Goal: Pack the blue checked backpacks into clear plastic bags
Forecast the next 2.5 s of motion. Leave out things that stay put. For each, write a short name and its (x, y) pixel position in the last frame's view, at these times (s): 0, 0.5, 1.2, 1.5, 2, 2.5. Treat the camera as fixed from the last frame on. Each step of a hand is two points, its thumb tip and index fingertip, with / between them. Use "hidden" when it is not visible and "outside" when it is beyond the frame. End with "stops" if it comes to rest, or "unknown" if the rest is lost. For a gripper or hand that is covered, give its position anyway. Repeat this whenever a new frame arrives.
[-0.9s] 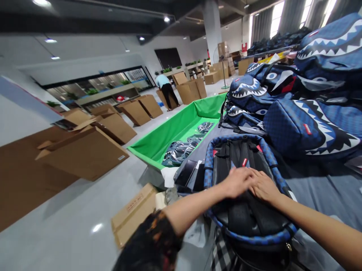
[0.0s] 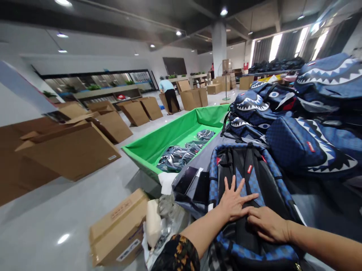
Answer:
blue checked backpack: (249, 205) (250, 205) (244, 191) (249, 194) (266, 217) (266, 217)
left hand: (256, 212)/(259, 195) (270, 237)/(267, 207) (256, 194)/(256, 180) (271, 198)/(268, 181) outside/(333, 216) outside
right hand: (258, 233)/(251, 230) (263, 191)/(256, 180) outside outside outside outside

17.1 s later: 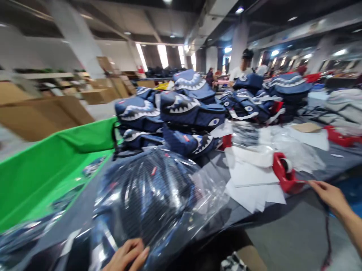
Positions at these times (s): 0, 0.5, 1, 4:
blue checked backpack: (144, 203) (149, 201) (155, 199) hidden
clear plastic bag: (158, 207) (166, 207) (174, 207) hidden
right hand: (307, 175)/(310, 185) (304, 176)/(305, 180) (241, 198)/(248, 206) (264, 186)/(271, 198)

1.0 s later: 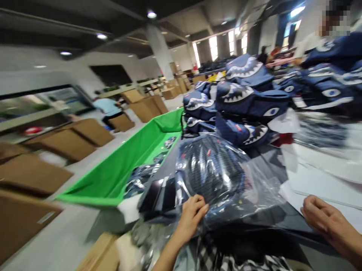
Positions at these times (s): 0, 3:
right hand: (302, 200)/(309, 213) (342, 199)/(352, 218)

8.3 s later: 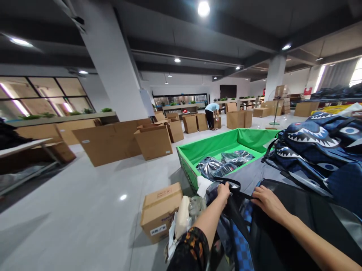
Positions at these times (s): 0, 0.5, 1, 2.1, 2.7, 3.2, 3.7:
blue checked backpack: (283, 233) (291, 242) (307, 258) (308, 253) (303, 251) (290, 234) (301, 268)
right hand: (251, 197)/(257, 203) (260, 177)/(257, 174) outside outside unknown

